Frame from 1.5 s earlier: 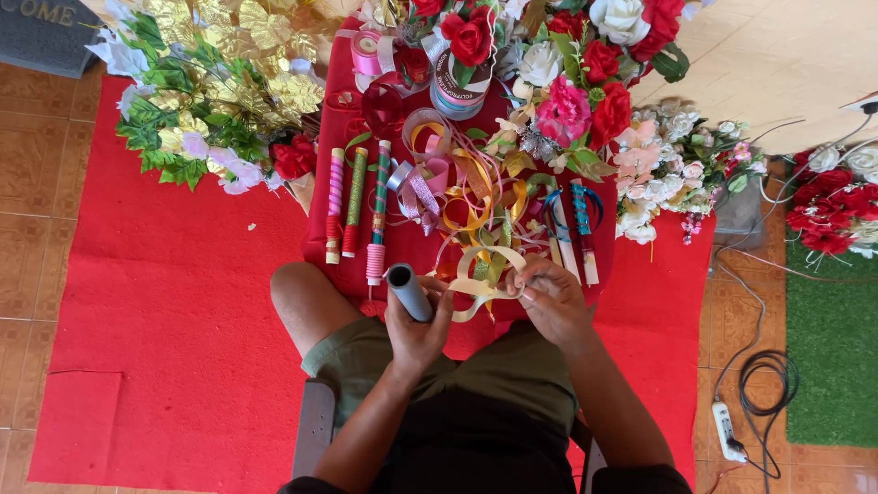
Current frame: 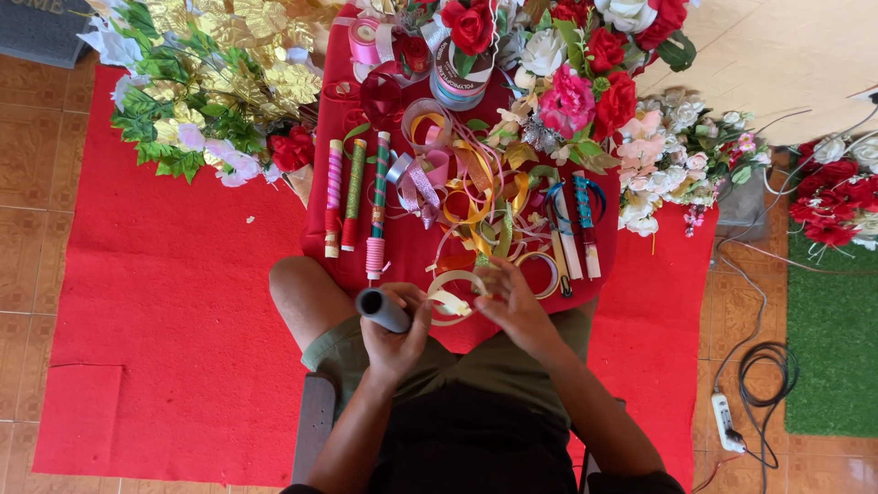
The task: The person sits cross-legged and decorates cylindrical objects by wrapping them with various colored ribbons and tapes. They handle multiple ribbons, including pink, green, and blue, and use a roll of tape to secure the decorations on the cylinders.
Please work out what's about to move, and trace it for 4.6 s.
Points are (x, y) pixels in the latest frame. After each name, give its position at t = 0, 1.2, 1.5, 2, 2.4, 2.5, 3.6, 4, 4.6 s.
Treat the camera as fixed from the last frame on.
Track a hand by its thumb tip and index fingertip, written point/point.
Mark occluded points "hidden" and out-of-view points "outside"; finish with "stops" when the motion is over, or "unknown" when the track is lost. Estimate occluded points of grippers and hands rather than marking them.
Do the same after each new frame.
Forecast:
gray plastic tube: (386, 312) (418, 304) (402, 294) (384, 276) (428, 310) (434, 313) (457, 304) (459, 299) (452, 298)
cream tape strip: (451, 298) (463, 301) (452, 303) (460, 300) (471, 292) (471, 295) (466, 286) stops
left hand: (431, 300)/(406, 307) (445, 301)/(431, 302) (435, 294)/(419, 295) (423, 284)/(405, 287) (430, 297)/(437, 282) (437, 304)/(441, 285) (469, 323)/(452, 287) (468, 314)/(461, 279) (456, 317)/(474, 282)
right hand: (476, 304)/(491, 259) (459, 311)/(465, 305) (460, 319)/(463, 312) (479, 309)/(481, 301) (498, 305)/(498, 298) (491, 300)/(489, 294) (473, 287)/(476, 260) (470, 287)/(473, 261) (466, 290)/(468, 267)

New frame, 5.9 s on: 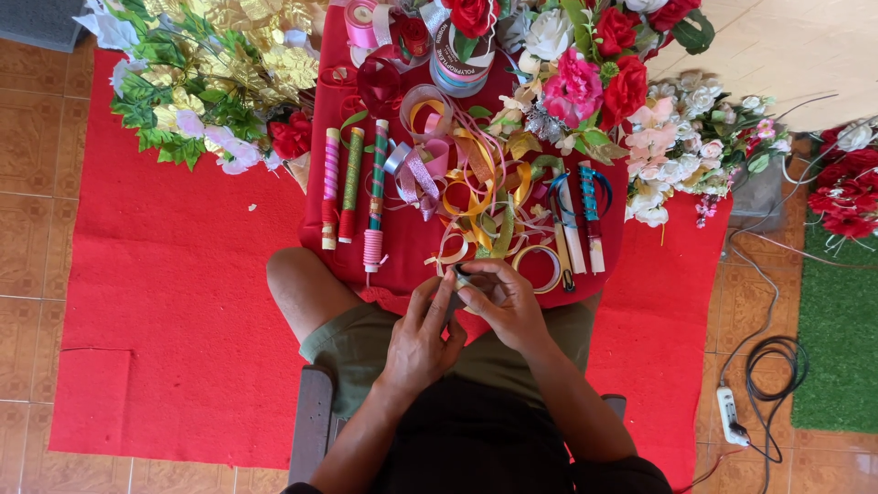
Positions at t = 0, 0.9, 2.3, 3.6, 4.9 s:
gray plastic tube: (451, 295) (414, 337) (417, 315) (455, 306) (458, 311)
cream tape strip: (460, 279) (446, 285) (458, 291) (462, 299) (468, 304)
left hand: (446, 317)/(453, 271) (432, 311)/(404, 259) (432, 305)/(425, 275) (461, 318)/(463, 284) (467, 326)/(463, 297)
right hand: (458, 297)/(462, 268) (479, 302)/(474, 299) (505, 308)/(503, 305) (475, 300)/(465, 261) (489, 291)/(465, 271)

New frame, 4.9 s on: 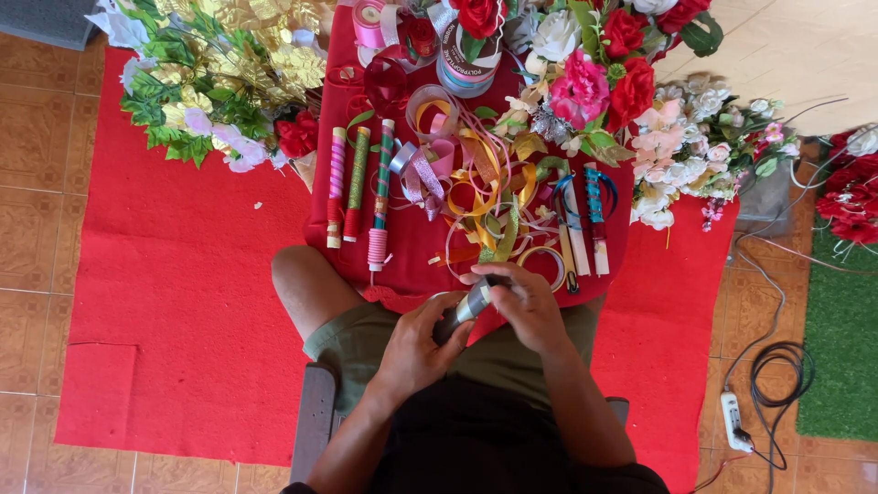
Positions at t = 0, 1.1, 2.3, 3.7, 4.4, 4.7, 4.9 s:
gray plastic tube: (462, 310) (422, 331) (439, 301) (442, 295) (449, 291) stops
cream tape strip: (472, 303) (450, 302) (459, 297) (457, 292) (455, 289) stops
left hand: (471, 326)/(467, 297) (430, 294)/(440, 284) (446, 297)/(446, 276) (450, 298)/(448, 275) (448, 304)/(448, 279) (458, 308)/(452, 281) (449, 301)/(452, 283)
right hand: (494, 291)/(470, 271) (460, 312)/(467, 324) (466, 300)/(473, 316) stops

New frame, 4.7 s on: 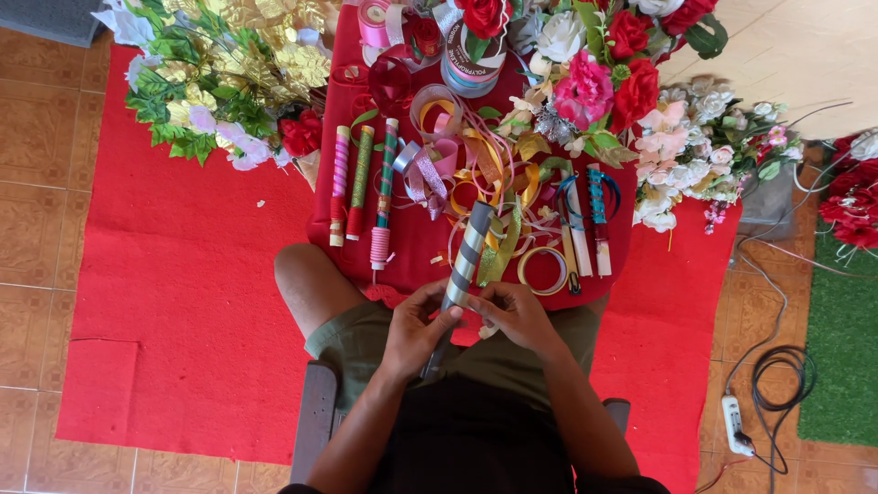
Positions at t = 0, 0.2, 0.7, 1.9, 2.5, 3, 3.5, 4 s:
gray plastic tube: (457, 288) (455, 285) (458, 280) (434, 266) (396, 271) (405, 269) stops
cream tape strip: (460, 285) (458, 283) (459, 280) (438, 276) (404, 273) stops
left hand: (460, 308)/(454, 281) (451, 301)/(454, 283) (449, 301)/(454, 282) (441, 286)/(449, 279) (427, 286)/(423, 255) (428, 283)/(419, 258) (436, 291)/(420, 257) (438, 288)/(424, 253)
right hand: (470, 302)/(478, 316) (471, 301)/(477, 316) (470, 301)/(477, 313) (474, 281)/(476, 270) (468, 306)/(455, 299) (466, 305)/(463, 284) (480, 302)/(468, 289) (472, 306)/(468, 281)

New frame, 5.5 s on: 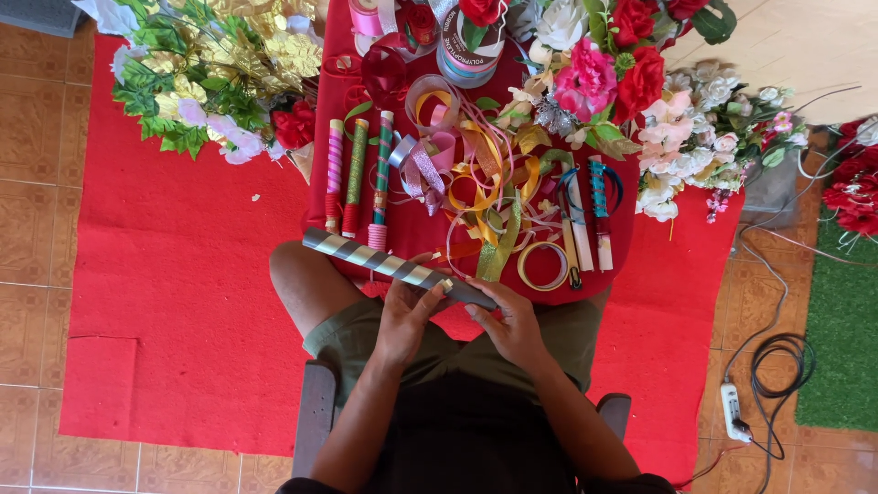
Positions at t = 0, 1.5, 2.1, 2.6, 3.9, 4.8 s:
gray plastic tube: (401, 270) (393, 269) (410, 255) (440, 257) (461, 258) (412, 279)
cream tape strip: (398, 268) (388, 267) (404, 250) (436, 250) (456, 250) (406, 273)
left hand: (442, 286)/(430, 252) (444, 294)/(416, 253) (422, 282)/(429, 258) (453, 307)/(463, 280) (343, 348)/(341, 340) (416, 296)/(436, 268)
right hand: (468, 306)/(468, 280) (468, 309)/(450, 300) (449, 324)/(463, 293) (474, 304)/(452, 304) (498, 303)/(477, 308) (458, 308)/(440, 311)

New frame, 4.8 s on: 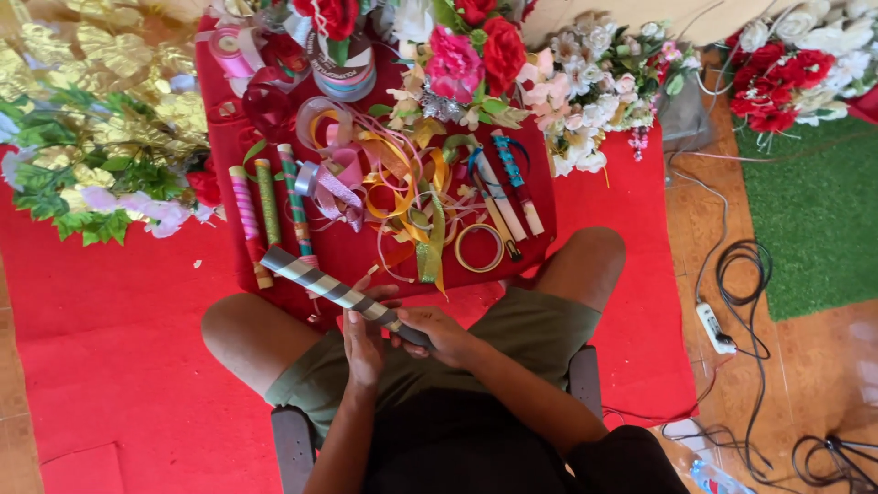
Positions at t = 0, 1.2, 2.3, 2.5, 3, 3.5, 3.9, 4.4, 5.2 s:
gray plastic tube: (346, 296) (359, 277) (326, 306) (329, 305) (348, 279) (387, 265) (391, 272) (377, 268) (364, 282)
cream tape strip: (338, 292) (353, 263) (309, 276) (310, 271) (334, 252) (388, 254) (393, 265) (377, 254) (365, 274)
shiny teal ribbon: (494, 155) (494, 155) (491, 157) (496, 132) (472, 190) (402, 201) (389, 213) (419, 201) (376, 262)
left hand: (349, 312)/(365, 278) (376, 310)/(383, 309) (336, 320)/(349, 306) (340, 318)/(352, 303) (371, 305)/(363, 283) (403, 303)/(375, 303) (393, 309)/(373, 295) (383, 283)/(367, 252) (383, 292)/(351, 256)
right hand: (401, 310)/(386, 319) (469, 171)/(467, 161) (495, 171)/(498, 164) (505, 153)/(508, 142) (495, 214)/(490, 191) (422, 248)/(409, 221) (403, 259)/(394, 230) (423, 242)/(414, 211) (396, 284)/(383, 285)

